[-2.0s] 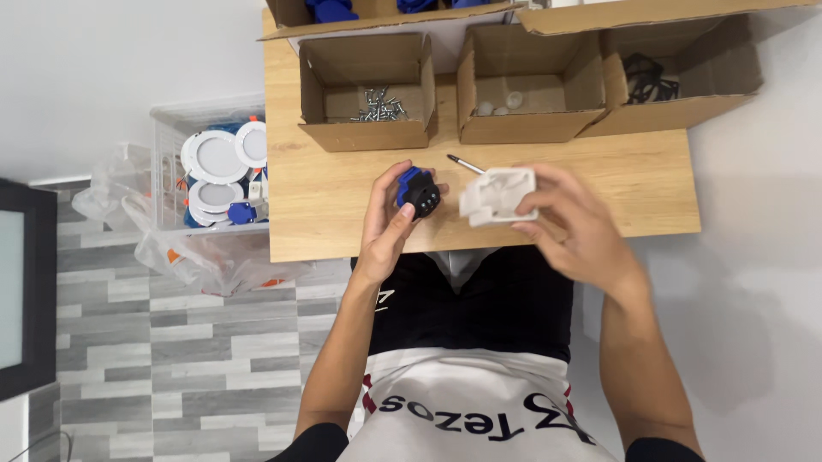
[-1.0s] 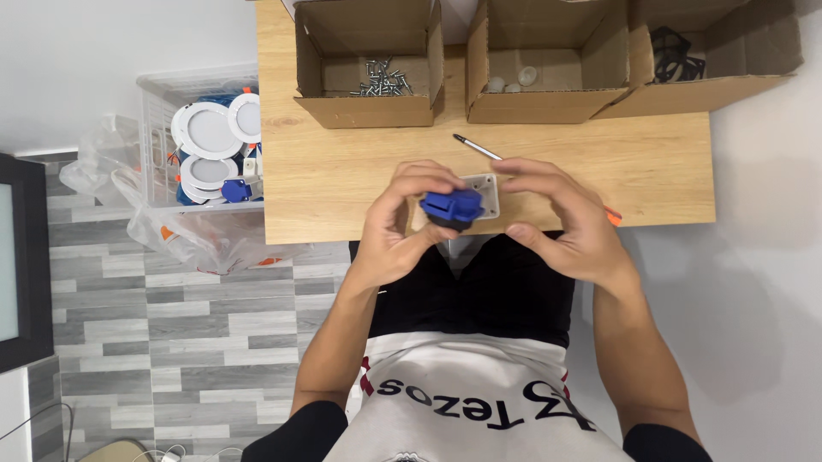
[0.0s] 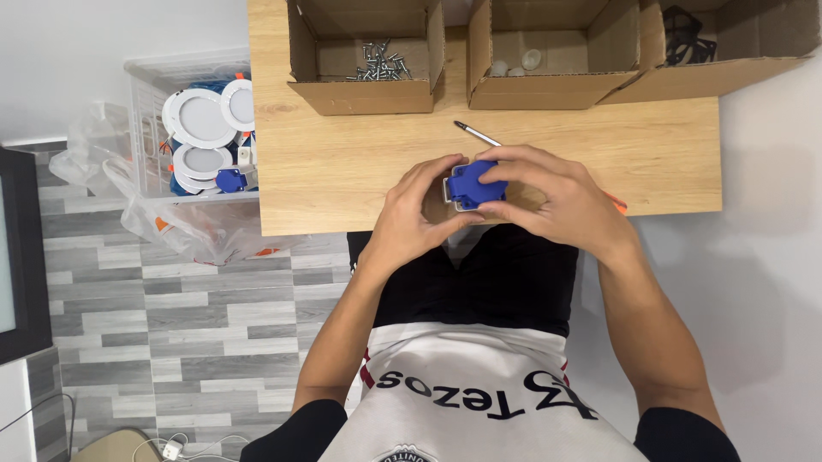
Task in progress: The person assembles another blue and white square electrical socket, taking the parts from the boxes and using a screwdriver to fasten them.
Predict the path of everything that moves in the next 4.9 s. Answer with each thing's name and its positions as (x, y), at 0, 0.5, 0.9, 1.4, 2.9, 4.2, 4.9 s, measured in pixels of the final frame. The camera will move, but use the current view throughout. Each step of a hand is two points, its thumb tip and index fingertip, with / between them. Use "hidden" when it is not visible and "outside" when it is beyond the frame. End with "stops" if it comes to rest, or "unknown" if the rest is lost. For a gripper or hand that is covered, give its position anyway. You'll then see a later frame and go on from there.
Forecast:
blue socket cover with black insert: (477, 185) (473, 187) (472, 186) (473, 186) (477, 188) (439, 181) (450, 203)
white square socket base: (470, 187) (469, 187) (468, 184) (470, 179) (479, 198) (440, 214) (456, 227)
small white round plug: (532, 59) (532, 59) (532, 59) (532, 59) (530, 61) (563, 101) (507, 219)
left hand: (482, 222)/(462, 156) (479, 220)/(459, 156) (478, 217)/(459, 155) (478, 214)/(458, 151) (484, 217)/(474, 169) (451, 214)/(429, 174) (462, 235)/(456, 193)
right hand: (483, 207)/(480, 181) (479, 211)/(478, 186) (480, 209)/(479, 188) (471, 209)/(464, 183) (539, 49)/(531, 51) (556, 114)/(558, 110) (505, 233)/(506, 209)

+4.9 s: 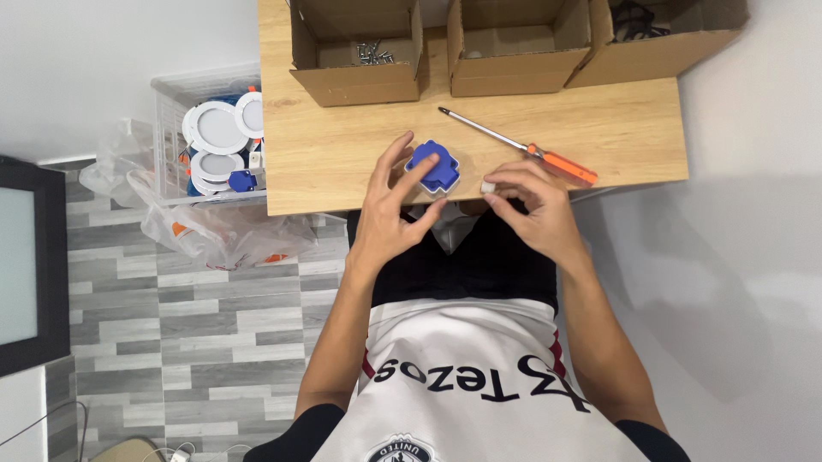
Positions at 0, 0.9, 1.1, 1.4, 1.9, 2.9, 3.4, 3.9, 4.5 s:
blue socket cover with black insert: (433, 167) (434, 150) (435, 144) (436, 147) (441, 146) (458, 165) (449, 162) (452, 160) (444, 149)
white square socket base: (433, 175) (433, 155) (434, 148) (435, 151) (439, 150) (460, 137) (455, 136) (459, 137) (437, 154)
small white round plug: (488, 187) (478, 169) (473, 162) (471, 161) (476, 162) hidden hidden hidden hidden
left hand: (446, 198)/(437, 156) (461, 182)/(455, 144) (459, 178)/(458, 148) (459, 175)/(456, 143) (457, 178)/(433, 126) (460, 178)/(452, 154) (460, 175)/(444, 142) (467, 171)/(446, 133) (456, 179)/(432, 131)
right hand: (486, 198)/(485, 175) (477, 176)/(479, 156) (473, 169)/(473, 153) (469, 165)/(468, 152) (476, 166)/(476, 152) (491, 166)/(486, 175) (487, 176)/(488, 170) (496, 181)/(496, 174) (533, 154)/(543, 142)

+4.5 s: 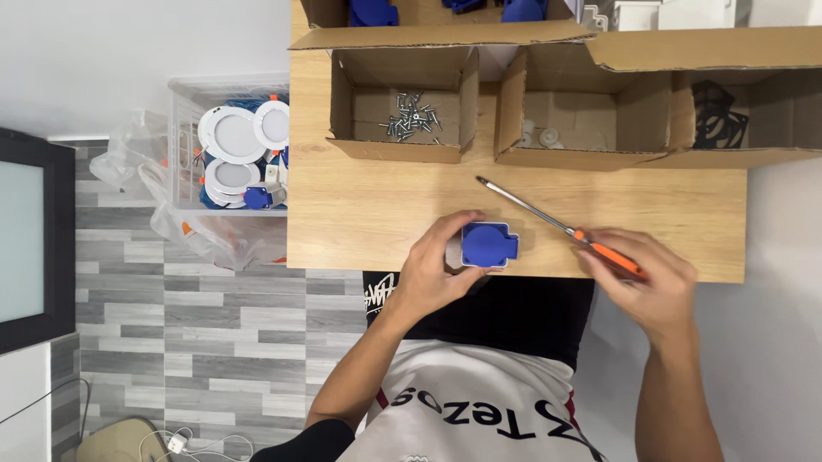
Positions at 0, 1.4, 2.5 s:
orange-handled screwdriver: (569, 231) (472, 107) (618, 216)
left hand: (494, 266)/(475, 215) (500, 265)/(487, 218) (451, 202)/(431, 168)
right hand: (582, 249)/(596, 242) (495, 130)/(500, 113) (709, 248)/(738, 236)

